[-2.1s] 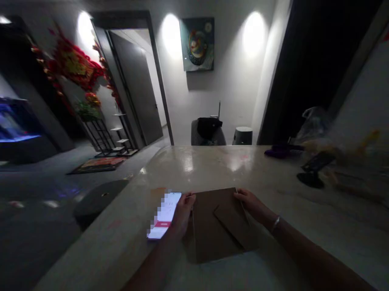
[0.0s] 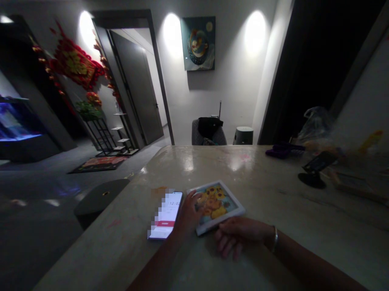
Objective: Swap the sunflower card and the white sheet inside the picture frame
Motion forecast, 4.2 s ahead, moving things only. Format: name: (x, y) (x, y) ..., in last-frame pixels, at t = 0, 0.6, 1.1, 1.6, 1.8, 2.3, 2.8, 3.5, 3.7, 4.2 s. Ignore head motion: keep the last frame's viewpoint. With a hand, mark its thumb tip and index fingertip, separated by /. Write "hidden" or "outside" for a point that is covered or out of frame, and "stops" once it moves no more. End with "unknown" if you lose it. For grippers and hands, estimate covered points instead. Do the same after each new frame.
white picture frame: (215, 206) (219, 212) (219, 212) (219, 212) (218, 201) (224, 200) (215, 211) (220, 213) stops
left hand: (201, 208)/(203, 195) (204, 201)/(207, 200) (194, 193)/(197, 213) (202, 206)/(200, 196) (207, 208)/(203, 196) (221, 218)/(216, 199) (194, 193)/(201, 196) (201, 198)/(202, 193) (196, 196)/(201, 197) (197, 196)/(200, 200)
right hand: (221, 226)/(217, 240) (241, 188)/(239, 205) (240, 190)/(239, 211) (234, 198)/(234, 199) (240, 185)/(235, 182) (245, 185)/(234, 178) (223, 212)/(218, 204) (227, 202)/(224, 199) (234, 193)/(232, 198) (230, 199)/(231, 201)

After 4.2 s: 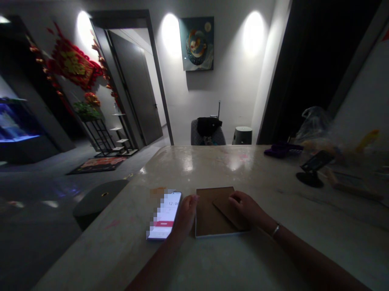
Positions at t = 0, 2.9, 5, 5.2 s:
white picture frame: (219, 213) (217, 205) (218, 213) (217, 211)
brown backing board with stand: (219, 211) (217, 203) (255, 177) (263, 185)
left hand: (196, 196)/(199, 200) (196, 195)/(199, 191) (202, 202)/(198, 191) (201, 203)/(197, 192)
right hand: (229, 199)/(230, 201) (225, 209)/(225, 201) (258, 187)/(252, 187) (257, 190)/(253, 191)

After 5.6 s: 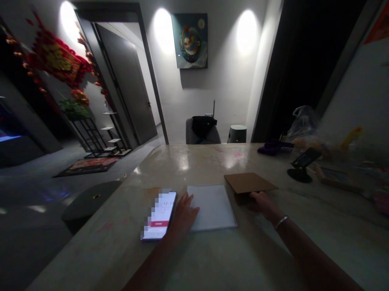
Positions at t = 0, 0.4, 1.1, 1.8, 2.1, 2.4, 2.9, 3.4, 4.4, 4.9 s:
sunflower card with white back: (210, 207) (210, 207) (208, 204) (207, 199) (224, 181) (215, 185) (207, 198) (208, 203) (208, 205) (194, 218)
left hand: (198, 208)/(196, 198) (199, 213)/(195, 201) (202, 213)/(193, 200) (200, 207)/(197, 197) (197, 205)/(194, 194) (199, 200)/(200, 197) (188, 197)/(184, 186) (191, 203)/(192, 198) (190, 205)/(192, 198) (194, 208)/(190, 197)
right hand: (248, 194)/(248, 195) (240, 204)/(243, 213) (221, 221)/(219, 204) (225, 208)/(218, 197) (233, 194)/(227, 192) (215, 210)/(210, 205) (227, 199)/(226, 191) (229, 206)/(225, 200) (227, 207)/(223, 203) (257, 189)/(262, 182)

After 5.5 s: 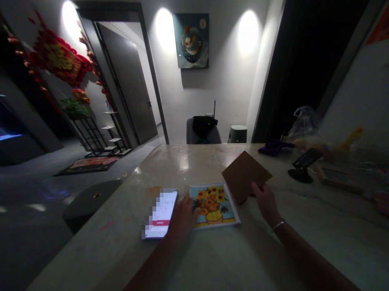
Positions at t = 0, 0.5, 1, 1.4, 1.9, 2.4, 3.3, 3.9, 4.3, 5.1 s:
brown backing board with stand: (246, 176) (215, 202) (215, 203) (215, 205) (216, 201) (212, 203) stops
left hand: (197, 208)/(195, 199) (191, 202)/(195, 198) (190, 204)/(193, 196) (192, 206)/(193, 197) (191, 206)/(194, 196) (193, 207)/(193, 197) (199, 212)/(195, 198) (206, 221)/(199, 199) (204, 222)/(201, 201) (198, 215)/(199, 203)
right hand: (251, 184)/(249, 184) (221, 224)/(213, 210) (233, 200)/(231, 193) (232, 201)/(231, 196) (235, 195)/(233, 194) (230, 204)/(228, 196) (228, 216)/(227, 198) (229, 216)/(227, 197) (230, 215)/(227, 197) (233, 206)/(227, 202)

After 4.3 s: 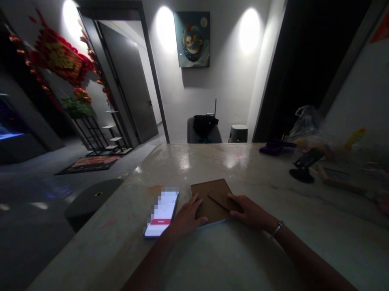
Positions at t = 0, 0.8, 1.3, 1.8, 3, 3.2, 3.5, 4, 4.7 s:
white picture frame: (212, 204) (215, 204) (218, 206) (218, 206) (219, 191) (222, 186) (227, 195) (220, 204) (220, 209)
brown backing board with stand: (213, 202) (215, 203) (218, 205) (218, 205) (221, 190) hidden hidden hidden hidden
sunflower card with white back: hidden hidden hidden hidden hidden hidden (226, 195) (220, 203) (219, 208)
left hand: (206, 220)/(203, 200) (200, 213)/(201, 202) (195, 203)/(193, 180) (195, 207)/(199, 185) (193, 195)/(194, 192) (201, 201)/(200, 191) (205, 205)/(204, 192) (200, 209)/(200, 196) (203, 201)/(203, 196)
right hand: (232, 214)/(228, 196) (235, 205)/(229, 201) (241, 197)/(239, 178) (240, 200)/(238, 181) (233, 197)/(231, 188) (232, 196)/(228, 188) (223, 212)/(219, 203) (235, 212)/(235, 218) (239, 195)/(243, 204)

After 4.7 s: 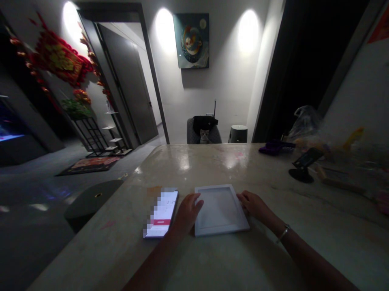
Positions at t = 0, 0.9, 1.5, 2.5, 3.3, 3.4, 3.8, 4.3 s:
white picture frame: (219, 209) (218, 210) (218, 210) (218, 210) (222, 197) (223, 196) (236, 192) (215, 210)
sunflower card with white back: (218, 209) (218, 208) (218, 208) (218, 208) (222, 197) (222, 196) (235, 193) hidden
left hand: (202, 201)/(201, 196) (185, 194)/(194, 214) (188, 193)/(195, 213) unknown
right hand: (237, 195)/(242, 204) (250, 187)/(244, 206) (244, 187)/(241, 205) (237, 192)/(237, 200) (238, 197)/(239, 179) (232, 201)/(241, 179) (245, 193)/(253, 175) (219, 244)/(208, 210)

